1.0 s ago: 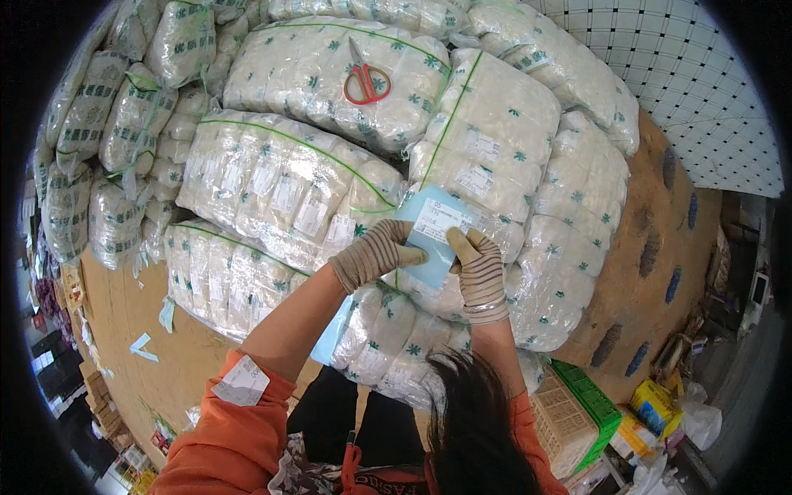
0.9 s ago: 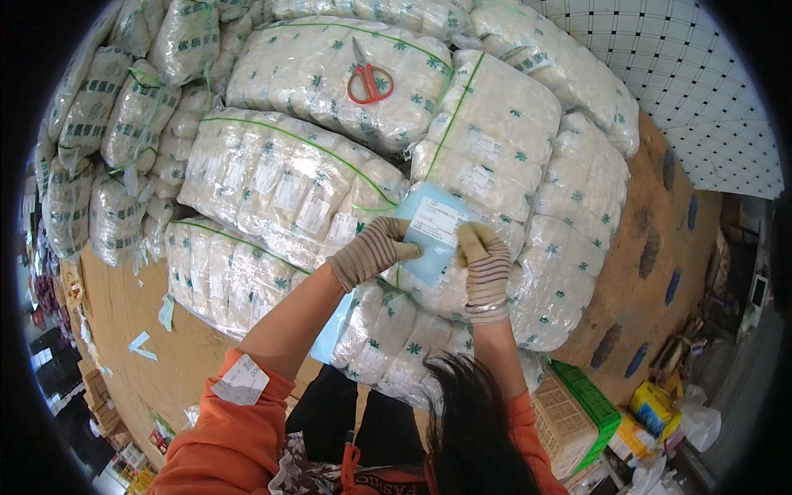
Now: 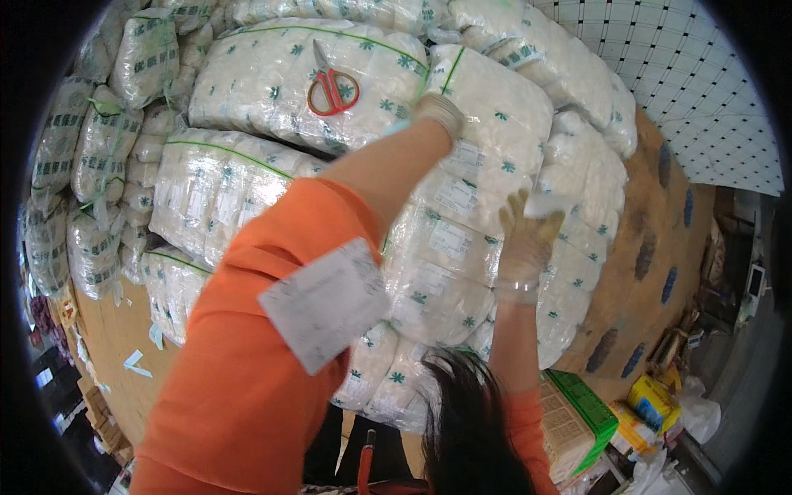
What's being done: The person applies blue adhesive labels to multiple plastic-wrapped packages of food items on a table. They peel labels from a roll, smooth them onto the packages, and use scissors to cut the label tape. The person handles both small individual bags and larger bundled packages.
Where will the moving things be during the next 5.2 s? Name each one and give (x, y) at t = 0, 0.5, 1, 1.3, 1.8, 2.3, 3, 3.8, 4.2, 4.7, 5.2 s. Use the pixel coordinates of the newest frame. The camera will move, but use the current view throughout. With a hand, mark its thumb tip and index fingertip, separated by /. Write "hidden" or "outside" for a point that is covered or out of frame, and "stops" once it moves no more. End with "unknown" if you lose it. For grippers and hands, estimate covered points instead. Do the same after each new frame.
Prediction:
long blue label backing strip: (396, 129) (359, 239) (366, 233) (373, 232) (375, 175) (378, 150) (381, 159) (390, 160) (394, 146) (384, 151) (394, 147)
white printed adhesive label: (547, 204) (533, 138) (481, 116) hidden hidden hidden hidden hidden hidden hidden hidden
large clear sack of packages with green stripe: (464, 198) (463, 197) (468, 195) (461, 173) (468, 156) (487, 135) (495, 75) (495, 75) (478, 129) (458, 149) (474, 149)
small white food bag with green print: (489, 139) (489, 139) (489, 139) (489, 139) (489, 139) (528, 101) (550, 104) (515, 248) (479, 258) stops
wide white food bag with green lettering: (501, 93) (501, 93) (501, 93) (501, 93) (501, 93) (501, 93) (501, 93) (501, 93) (501, 93) (500, 100) (528, 103)
left hand: (442, 131)/(453, 128) (449, 110)/(452, 106) (458, 104)/(461, 101) (470, 115)/(472, 112) (402, 65)/(405, 50) (390, 69)/(393, 50) (401, 70)/(404, 50) (408, 73)/(410, 52) stops
right hand: (559, 210)/(539, 193) (540, 134)/(545, 130) (463, 142)/(473, 118) (465, 109)/(467, 88) (454, 95)/(462, 83) (442, 93)/(444, 89) (592, 163)/(594, 146) (545, 280)/(541, 276) (489, 127)/(485, 125) (457, 68)/(461, 72) (501, 97)/(491, 92)

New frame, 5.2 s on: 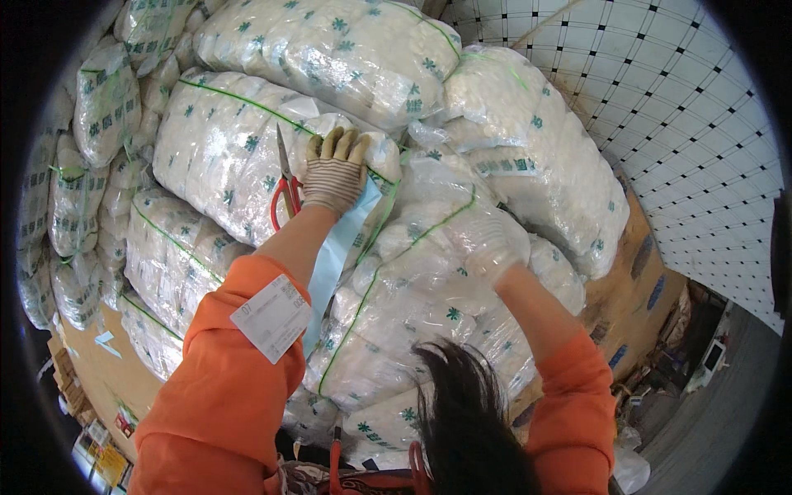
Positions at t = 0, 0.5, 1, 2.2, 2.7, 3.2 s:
long blue label backing strip: (329, 262) (336, 262) (309, 283) (293, 336) outside outside
large clear sack of packages with green stripe: (402, 297) (399, 328) stops
wide white food bag with green lettering: (476, 247) (486, 363) (448, 386) (322, 451) stops
left hand: (358, 164)/(362, 138) (359, 165)/(364, 139) (352, 159)/(358, 135) (274, 392)/(262, 381) outside outside
right hand: (450, 228)/(442, 215) (503, 456)/(499, 442) (402, 444)/(407, 440) (422, 415)/(430, 402) (418, 493)/(436, 478) outside

